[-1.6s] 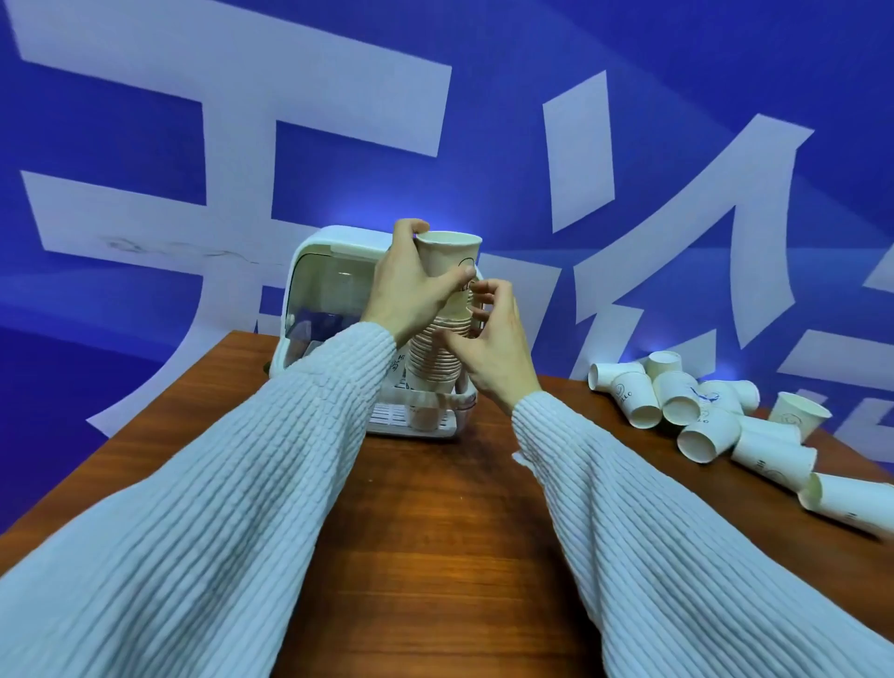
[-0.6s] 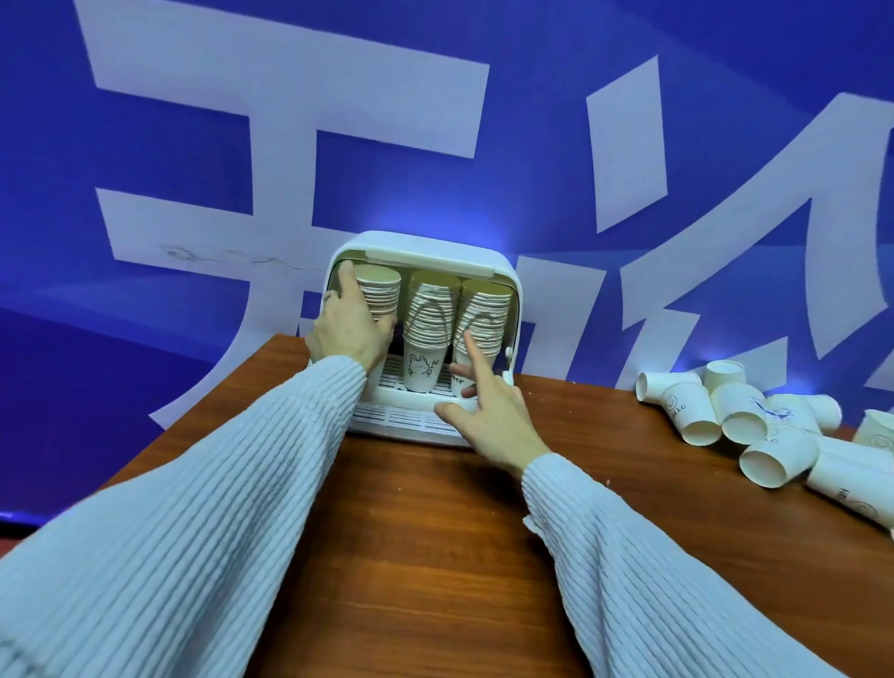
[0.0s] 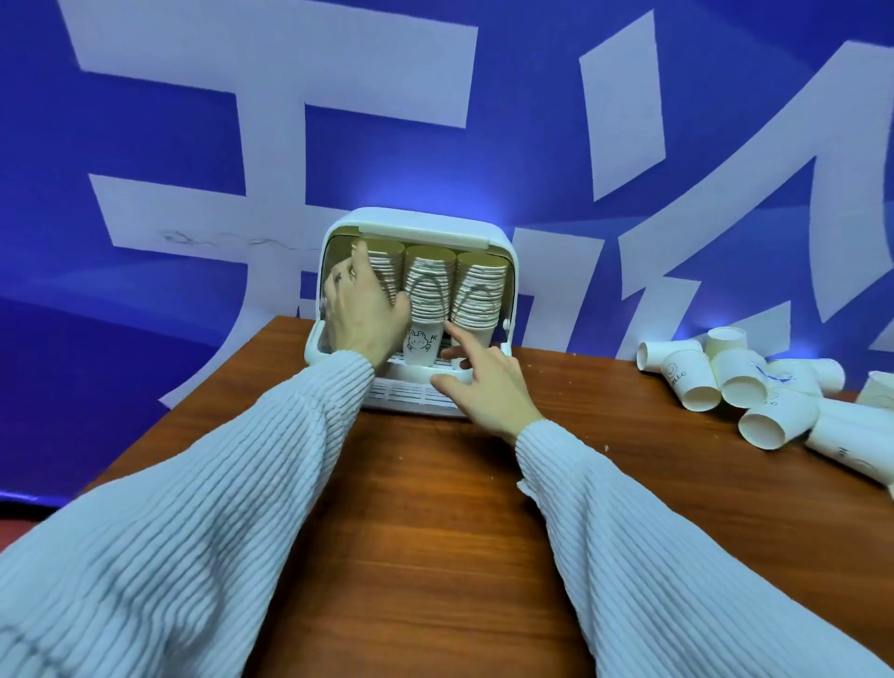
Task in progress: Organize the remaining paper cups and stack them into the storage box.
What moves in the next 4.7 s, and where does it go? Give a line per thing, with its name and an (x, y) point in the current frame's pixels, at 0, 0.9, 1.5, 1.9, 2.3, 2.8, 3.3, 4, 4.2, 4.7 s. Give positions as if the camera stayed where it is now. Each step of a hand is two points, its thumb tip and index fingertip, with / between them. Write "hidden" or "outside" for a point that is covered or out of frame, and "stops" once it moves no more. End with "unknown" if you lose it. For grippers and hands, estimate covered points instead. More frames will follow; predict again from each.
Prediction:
white HELLO smiley paper cup: outside outside (869, 494) (813, 491) (792, 493) (761, 466) (555, 367) (363, 305) (387, 284) (435, 345)
white HELLO smiley paper cup: (852, 445) (852, 445) (852, 445) (852, 445) (865, 443) (859, 475) (634, 362) (416, 363) (421, 377) (421, 377)
left hand: (400, 295)/(356, 245) (786, 476)/(779, 443) unknown
right hand: (438, 372)/(448, 318) (799, 467)/(793, 435) unknown

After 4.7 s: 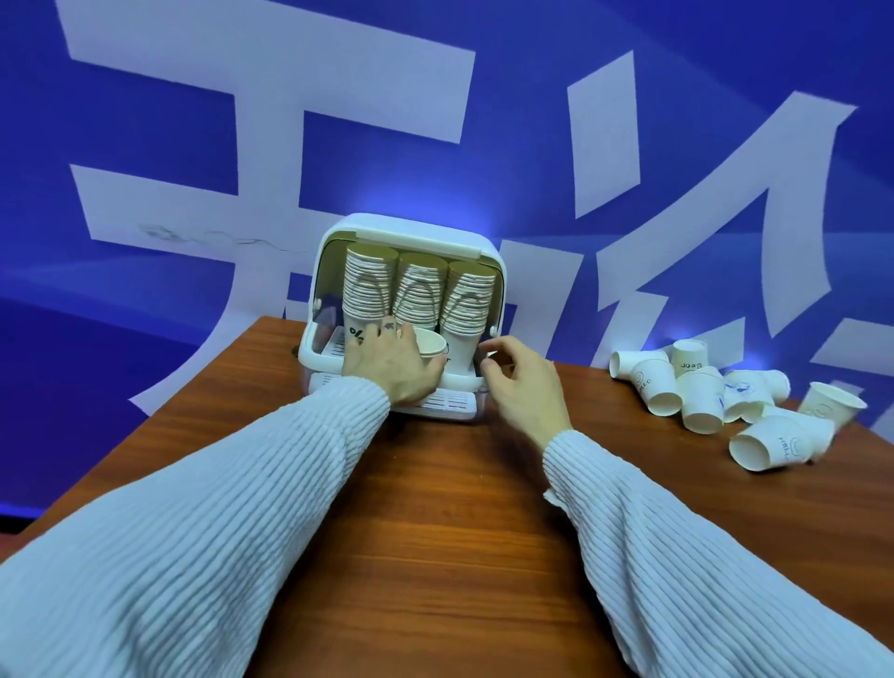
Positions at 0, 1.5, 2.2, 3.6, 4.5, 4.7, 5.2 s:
white HELLO smiley paper cup: (427, 350) (407, 353) (407, 353) hidden hidden hidden hidden
white HELLO smiley paper cup: (771, 443) (769, 452) (653, 443) (336, 269) (429, 295) (440, 341) (448, 345)
white printed paper cup: (701, 398) (701, 398) (695, 393) (398, 332) hidden hidden hidden
left hand: (443, 351)/(400, 333) (697, 489)/(681, 434) (673, 467)/(627, 388) (367, 262)/(303, 252) (449, 306)/(412, 267) (466, 340)/(418, 323) (568, 384)/(552, 350)
right hand: (487, 359)/(479, 349) (808, 442)/(800, 435) (710, 379)/(717, 372) (421, 331)/(393, 320) (477, 380)/(479, 360) (477, 377)/(483, 354) (591, 376)/(593, 356)

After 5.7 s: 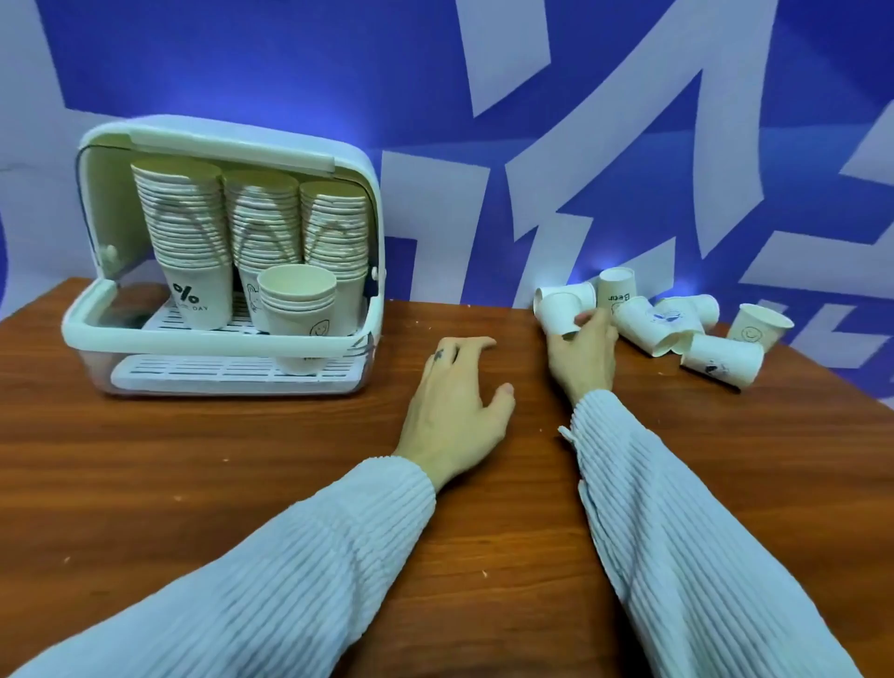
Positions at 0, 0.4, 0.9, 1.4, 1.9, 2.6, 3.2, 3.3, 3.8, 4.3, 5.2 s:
white HELLO smiley paper cup: (562, 315) (466, 319) (484, 341) (465, 327) (208, 216) (157, 184) (264, 242) (281, 275) (272, 282) stops
white paper cup with black print: (562, 296) (568, 299) (556, 302) (535, 329) (338, 219) (277, 286) hidden hidden hidden hidden hidden
left hand: (511, 378)/(494, 333) (489, 349)/(437, 311) (494, 382)/(465, 317) (489, 347)/(443, 314) (248, 227)/(155, 204) (191, 203)/(107, 181) (265, 265)/(217, 196) (279, 274)/(248, 242) (422, 355)/(418, 311) (648, 409)/(647, 369) (719, 441)/(721, 403)
right hand: (553, 330)/(575, 321) (542, 295)/(531, 305) (569, 308)/(570, 299) (564, 339)/(561, 329) (361, 218)/(354, 203) (265, 312)/(244, 287) (336, 302)/(339, 270) (352, 310)/(353, 280) (440, 346)/(441, 318) (688, 389)/(686, 364) (712, 372)/(701, 365)

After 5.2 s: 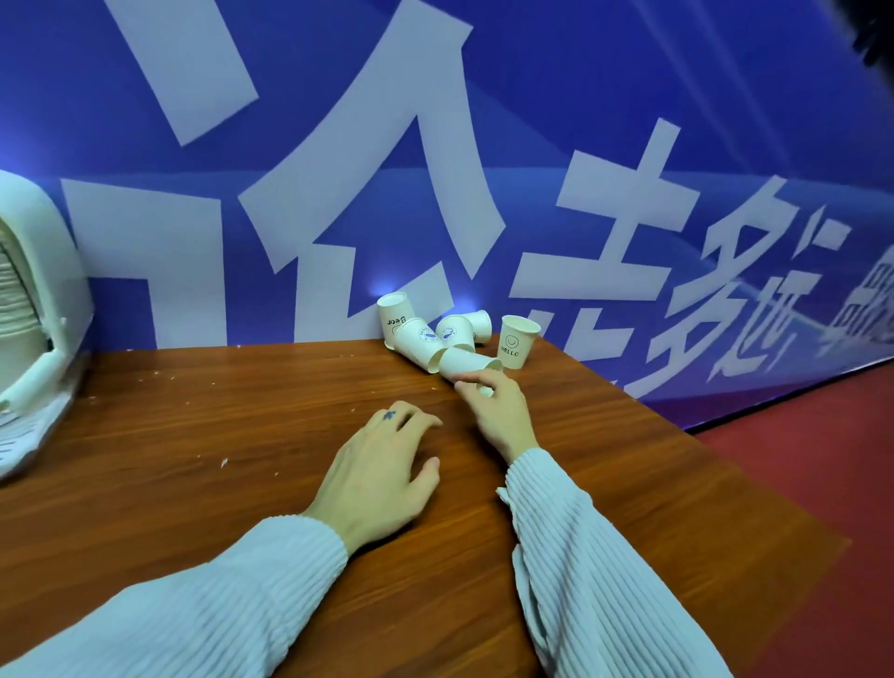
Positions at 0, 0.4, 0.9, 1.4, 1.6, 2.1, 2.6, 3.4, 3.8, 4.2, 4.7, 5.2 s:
white paper cup with blue logo: (469, 368) (426, 400) (358, 393) (355, 395) (338, 401) (93, 390) outside outside outside outside outside outside
white paper cup with blue logo: (420, 344) (420, 344) (417, 342) (418, 357) (413, 386) (265, 352) outside hidden hidden hidden hidden hidden
left hand: (441, 449)/(445, 412) (436, 442)/(408, 355) (375, 395)/(328, 356) (374, 397)/(327, 360) (361, 398)/(304, 359) (115, 392)/(21, 319) outside outside outside outside (218, 410)/(218, 361) (401, 397)/(392, 365)
right hand: (460, 382)/(453, 377) (447, 357)/(442, 398) (418, 349)/(434, 325) (395, 362)/(425, 330) (395, 391)/(427, 347) (171, 395)/(247, 299) outside outside outside outside (236, 408)/(256, 345) (438, 383)/(448, 356)

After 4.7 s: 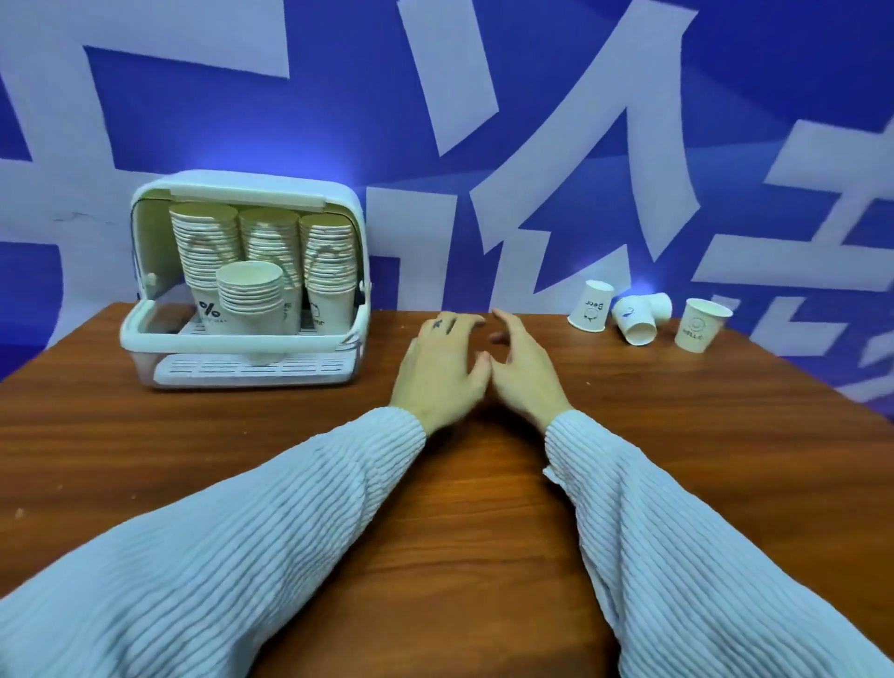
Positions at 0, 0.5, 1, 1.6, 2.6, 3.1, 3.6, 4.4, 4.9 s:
white paper cup with blue logo: (634, 319) (634, 319) (639, 315) (561, 325) (558, 329) (553, 327) (540, 335) (147, 226) (129, 230)
white paper cup with deer print: (592, 305) (592, 305) (592, 305) (592, 305) (591, 310) (590, 310) (600, 338) (277, 220) (244, 260)
left hand: (484, 352)/(480, 318) (603, 363)/(593, 335) (613, 364)/(597, 334) (572, 321)/(523, 307) (572, 325)/(522, 309) (569, 323)/(516, 308) (562, 336)/(527, 323) (183, 237)/(124, 222) (158, 235)/(106, 226)
right hand: (482, 355)/(493, 309) (629, 356)/(638, 333) (633, 324)/(668, 313) (595, 289)/(611, 267) (588, 314)/(603, 308) (577, 320)/(585, 285) (584, 365)/(613, 312) (256, 247)/(305, 186) (232, 284)/(250, 218)

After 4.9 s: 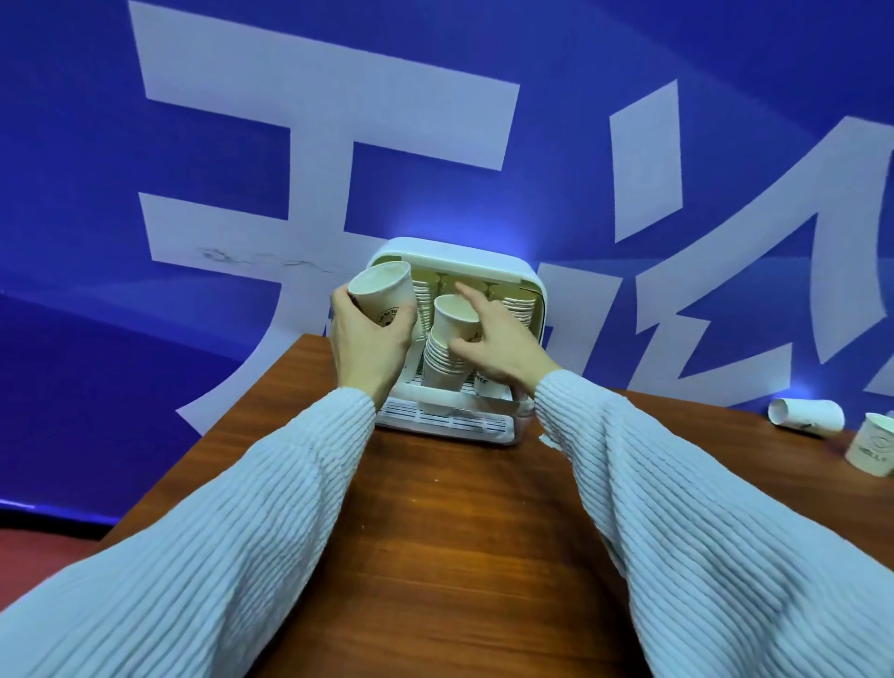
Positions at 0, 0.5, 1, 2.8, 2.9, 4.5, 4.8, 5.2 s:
white paper cup with blue logo: (383, 292) (428, 287) (462, 332) hidden hidden hidden hidden (505, 352)
white paper cup with deer print: (454, 323) (456, 342) hidden hidden hidden hidden hidden hidden
white HELLO smiley paper cup: (874, 443) (874, 443) (874, 443) (874, 443) (874, 443) (759, 452) (741, 446) (705, 433)
white paper cup with black print: (806, 415) (806, 415) (806, 415) (806, 415) (806, 415) (801, 416) (808, 425) (828, 457)
left hand: (412, 302)/(368, 287) (450, 300)/(409, 275) (477, 330)/(454, 307) outside/(849, 454) outside/(850, 457) (808, 467)/(761, 420) (822, 467)/(760, 420) (811, 467)/(739, 422)
right hand: (446, 344)/(460, 286) (427, 362)/(455, 325) (451, 370)/(488, 304) (873, 471)/(868, 449) (882, 472)/(876, 452) (821, 427)/(809, 417) (842, 447)/(829, 432) (883, 483)/(872, 470)

